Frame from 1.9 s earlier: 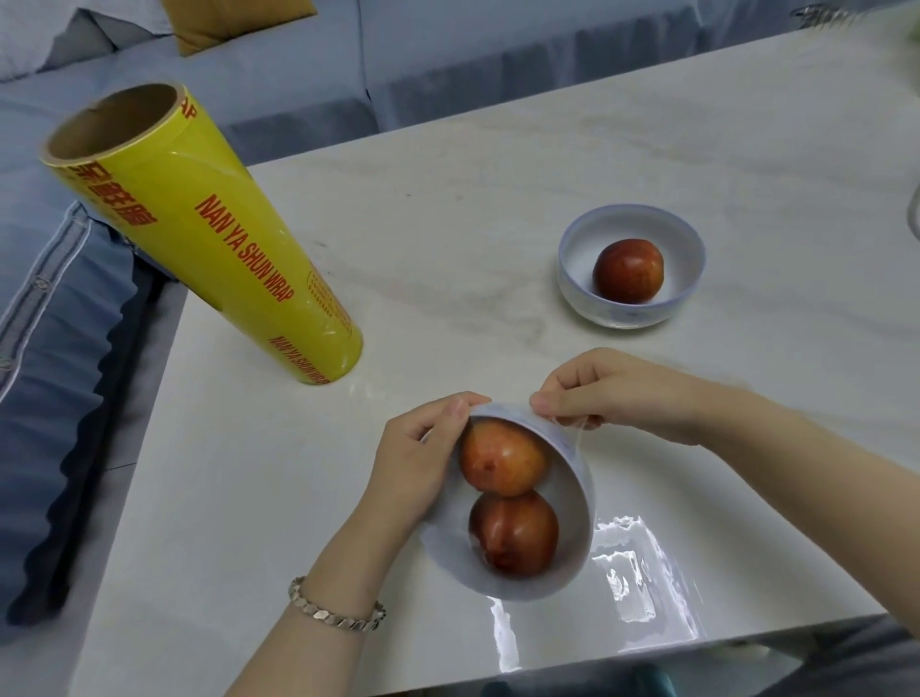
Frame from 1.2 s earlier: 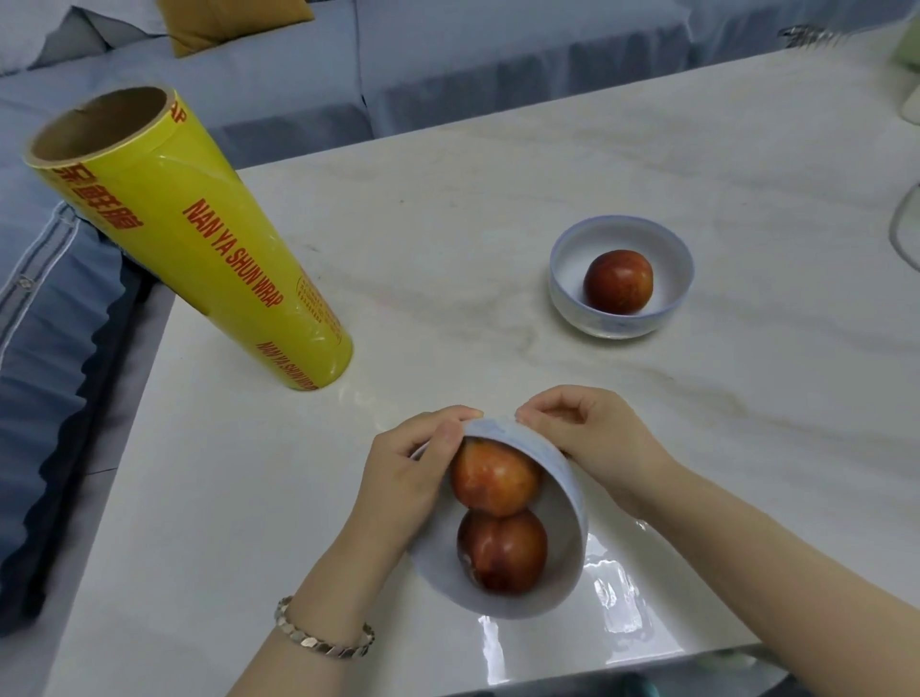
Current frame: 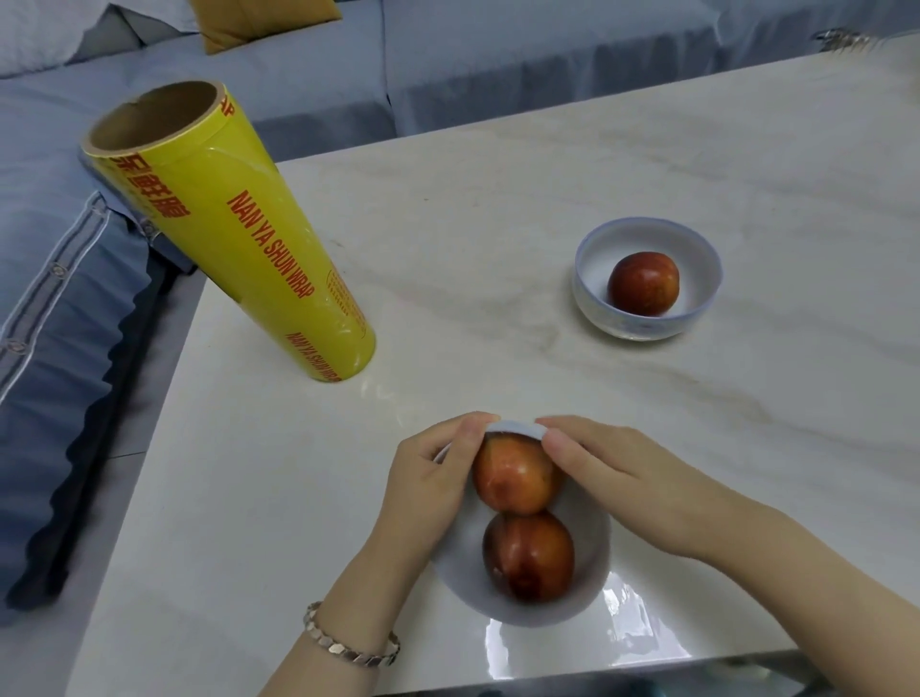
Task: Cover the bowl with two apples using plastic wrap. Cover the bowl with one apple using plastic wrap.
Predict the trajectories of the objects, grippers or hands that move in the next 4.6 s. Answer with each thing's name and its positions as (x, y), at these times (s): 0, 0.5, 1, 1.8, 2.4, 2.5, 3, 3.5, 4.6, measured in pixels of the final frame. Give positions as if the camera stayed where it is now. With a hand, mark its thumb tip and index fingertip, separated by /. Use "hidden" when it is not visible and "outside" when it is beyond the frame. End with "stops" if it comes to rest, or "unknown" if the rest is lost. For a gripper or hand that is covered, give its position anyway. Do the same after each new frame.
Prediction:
white bowl with two apples: (520, 523) (503, 466) (460, 257) (482, 252) (492, 273) (490, 273) (472, 243) (482, 242) (482, 242)
blue-rimmed bowl with one apple: (647, 279) (647, 279) (647, 279) (647, 279) (647, 279) (647, 279) (647, 279) (650, 269) (534, 429)
yellow plastic wrap roll: (249, 237) (249, 237) (249, 237) (249, 237) (249, 237) (249, 237) (249, 237) (249, 237) (266, 248)
left hand: (475, 413)/(511, 432) (496, 328)/(497, 352) (418, 408)/(432, 395) (482, 346)/(489, 357) (467, 330)/(472, 334) (460, 291)/(476, 314) (444, 278)/(456, 285) (443, 311)/(448, 323) (357, 288)/(256, 274)
right hand: (539, 429)/(527, 450) (579, 448)/(560, 483) (514, 286)/(502, 307) (536, 280)/(520, 301) (547, 300)/(527, 315) (542, 307)/(523, 319) (525, 329)/(519, 336) (647, 307)/(660, 309) (566, 385)/(569, 328)

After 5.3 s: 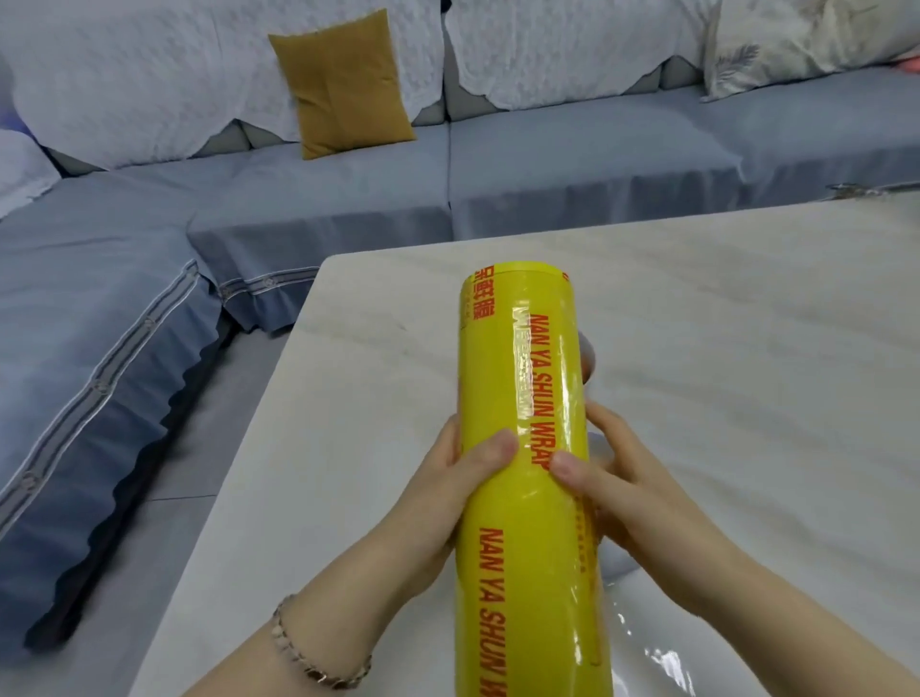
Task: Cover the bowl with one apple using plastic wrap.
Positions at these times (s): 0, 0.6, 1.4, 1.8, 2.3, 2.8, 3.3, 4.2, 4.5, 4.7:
yellow plastic wrap roll: (528, 489) (519, 508) (495, 522) (486, 523) (498, 515) (551, 502) (543, 500) (508, 473) (501, 467) (533, 473)
clear plastic wrap sheet: hidden hidden (604, 398) (595, 413) (571, 432) (626, 397) (629, 442) (592, 474) (597, 474) (618, 477)
left hand: (537, 445)/(516, 405) (549, 490)/(513, 426) (567, 519)/(496, 406) (558, 506)/(486, 405) (570, 477)/(480, 391) (581, 451)/(505, 390) (575, 456)/(522, 399) (520, 420)/(469, 386) (568, 453)/(456, 361) (582, 437)/(504, 366)
right hand: (542, 460)/(547, 387) (582, 382)/(589, 361) (627, 404)/(629, 421) (581, 438)/(579, 454) (549, 481)/(550, 494) (581, 461)/(620, 466) (607, 494)/(590, 504) (611, 473)/(611, 521) (628, 482)/(586, 477) (607, 451)/(622, 487)

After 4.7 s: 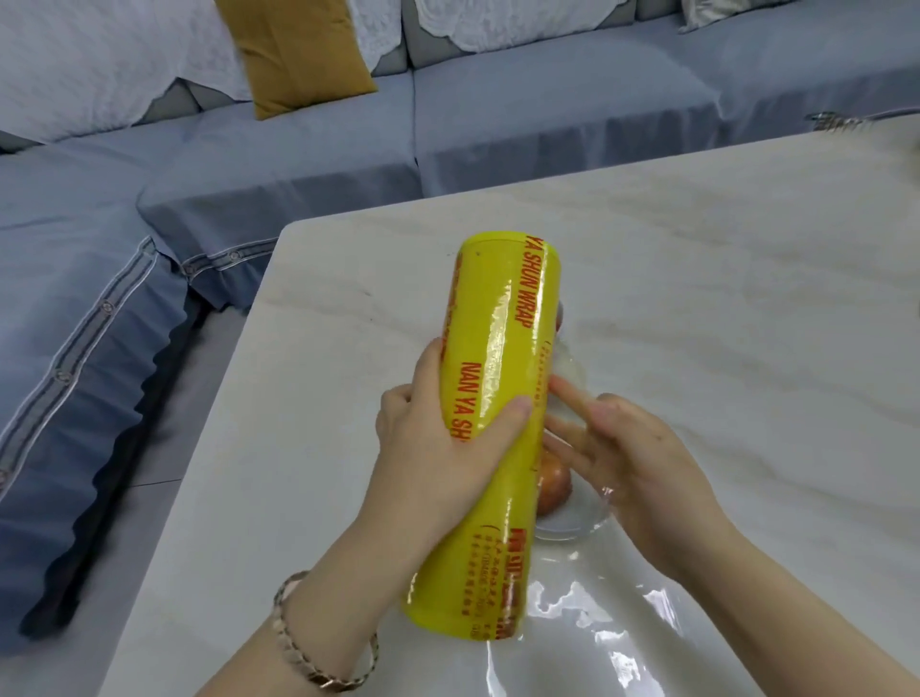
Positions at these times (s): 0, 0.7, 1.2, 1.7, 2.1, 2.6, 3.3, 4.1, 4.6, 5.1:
yellow plastic wrap roll: (486, 434) (493, 435) (493, 452) (486, 453) (481, 456) (494, 457) (418, 519) (408, 533) stops
clear plastic wrap sheet: (568, 431) (617, 440) (613, 466) (580, 478) (576, 484) (585, 465) (543, 483) (540, 512) (540, 512) (532, 508)
left hand: (534, 393)/(455, 324) (517, 370)/(470, 339) (555, 386)/(446, 291) (552, 389)/(441, 301) (546, 387)/(441, 305) (502, 377)/(483, 394) (467, 444)/(360, 381) (451, 445)/(373, 391) (444, 444)/(376, 397) (439, 441)/(368, 391)
right hand: (558, 405)/(570, 441) (675, 379)/(701, 428) (704, 449)/(714, 487) (626, 468)/(640, 471) (643, 481)/(617, 457) (616, 415)/(625, 469) (622, 414)/(619, 462) (631, 431)/(613, 376) (434, 422)/(447, 382) (461, 400)/(444, 396)

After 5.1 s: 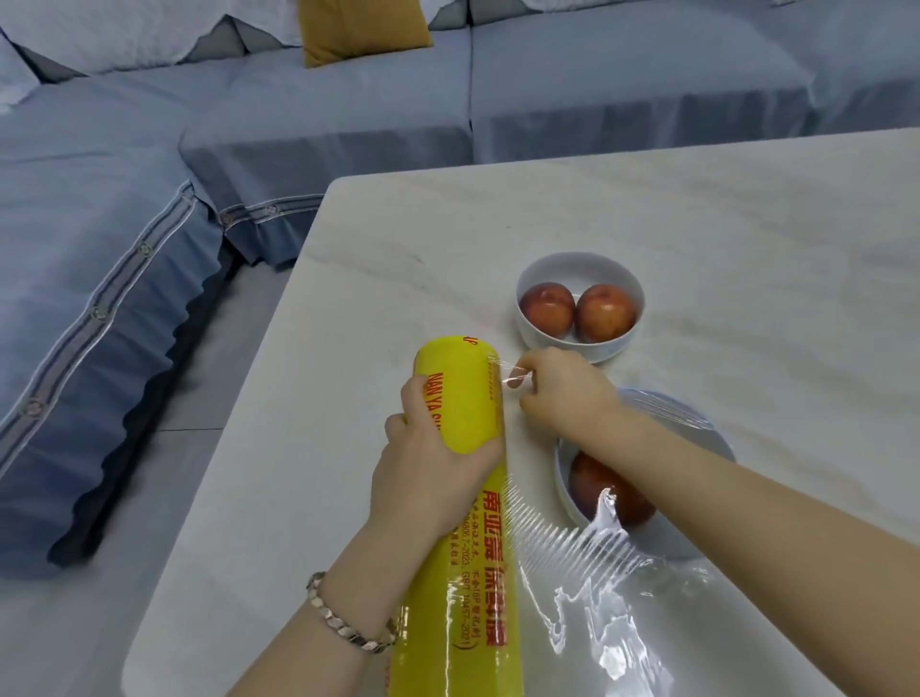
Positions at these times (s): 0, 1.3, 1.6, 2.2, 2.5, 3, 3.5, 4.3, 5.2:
clear plastic wrap sheet: (597, 510) (607, 523) (608, 521) (633, 487) (646, 479) (644, 488) stops
left hand: (504, 427)/(428, 364) (480, 405)/(471, 340) (463, 402)/(462, 340) (496, 399)/(470, 339) (504, 403)/(475, 339) (494, 403)/(466, 341) (488, 424)/(433, 356) (496, 435)/(429, 372) (476, 435)/(413, 378)
right hand: (522, 385)/(503, 378) (487, 450)/(521, 427) (489, 471)/(518, 448) (518, 429)/(491, 441) (543, 456)/(525, 491) (487, 548)/(519, 523) (513, 478)/(496, 477) (552, 518)/(536, 551) (468, 490)/(521, 505)

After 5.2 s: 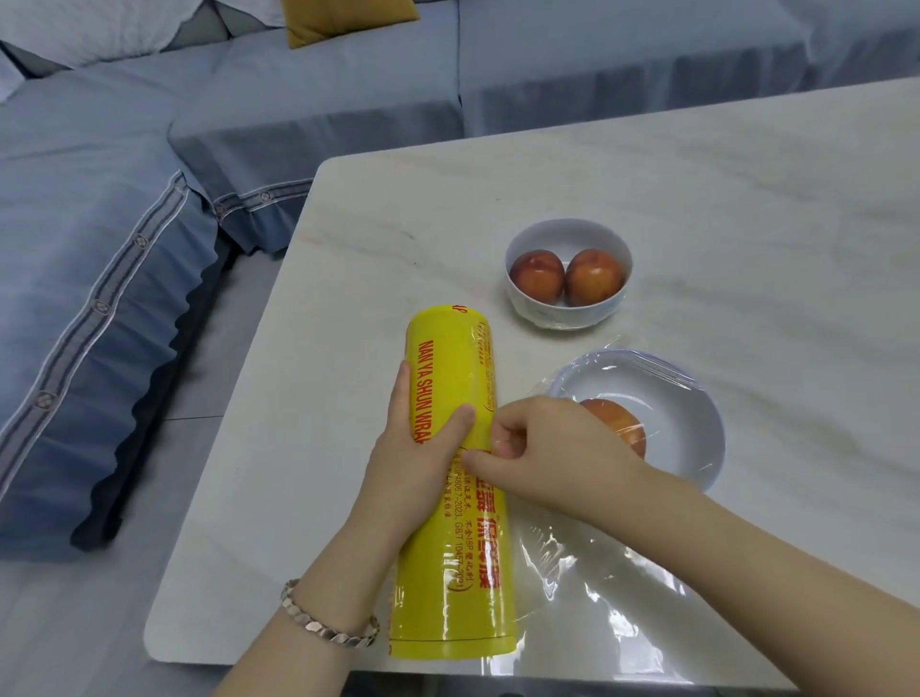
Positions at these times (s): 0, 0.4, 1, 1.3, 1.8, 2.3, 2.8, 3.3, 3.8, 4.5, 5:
yellow plastic wrap roll: (453, 480) (456, 478) (451, 479) (453, 480) (451, 480) (431, 447) (426, 420) (417, 423) (410, 425) (404, 427) (357, 258)
clear plastic wrap sheet: (625, 438) (621, 439) (635, 435) (633, 447) (637, 443) (637, 445) (628, 440) (623, 431) (633, 421) stops
left hand: (467, 397)/(405, 346) (475, 399)/(410, 345) (459, 396)/(400, 349) (457, 395)/(399, 350) (454, 396)/(397, 350) (436, 364)/(376, 319) (443, 347)/(377, 305) (427, 348)/(371, 310) (414, 350)/(360, 317) (441, 364)/(353, 269) (424, 264)/(289, 193)
right hand: (460, 447)/(510, 457) (486, 445)/(528, 436) (554, 455)/(586, 468) (577, 472)/(565, 444) (576, 489)/(548, 520) (435, 524)/(457, 447) (461, 483)/(503, 478) (474, 437)/(438, 427) (462, 489)/(455, 409) (396, 267)/(451, 225) (528, 297)/(522, 286)

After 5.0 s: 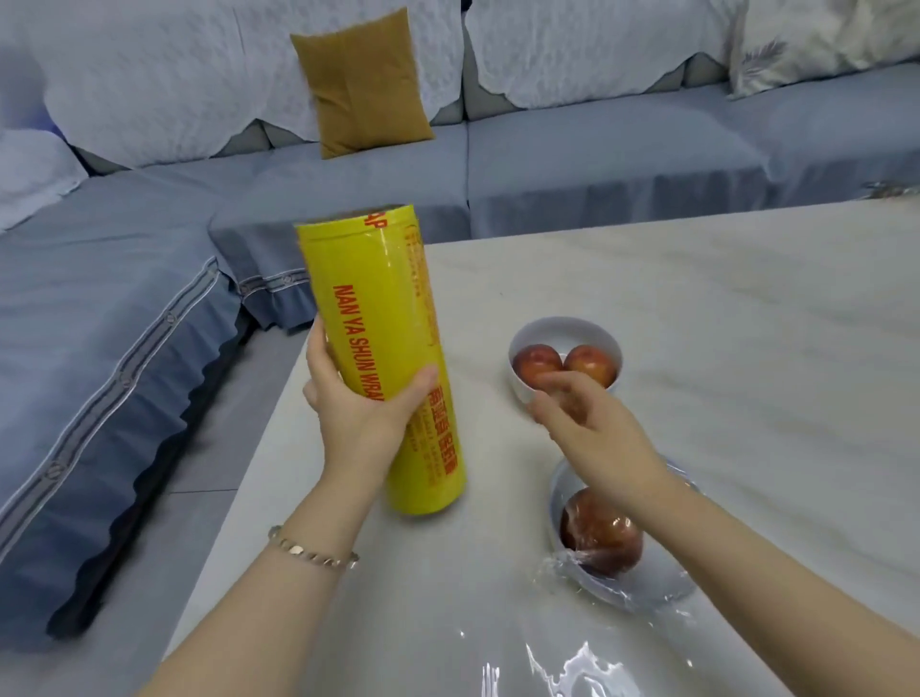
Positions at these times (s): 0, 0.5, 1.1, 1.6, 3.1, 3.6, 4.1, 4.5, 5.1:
blue-rimmed bowl with one apple: (627, 533) (627, 533) (637, 526) (595, 548) (605, 548) stops
yellow plastic wrap roll: (387, 362) (404, 312) stops
clear plastic wrap sheet: (618, 543) (618, 543) (627, 527) (587, 542) (607, 539) (595, 529) (593, 521) (593, 517) (595, 544)
left hand: (442, 364)/(329, 302) (452, 333)/(355, 288) (587, 536)/(556, 511) (531, 453)/(532, 438) (562, 471)/(538, 498) (515, 444)/(496, 473) (517, 420)/(497, 462) (510, 420)/(510, 456) (486, 442)/(490, 473)
right hand: (531, 392)/(526, 382) (619, 450)/(599, 447) (672, 463)/(653, 445) (640, 571)/(664, 492) (593, 436)/(606, 459) (568, 444)/(627, 457) (573, 422)/(605, 450) (574, 411)/(599, 429) (594, 423)/(622, 455)

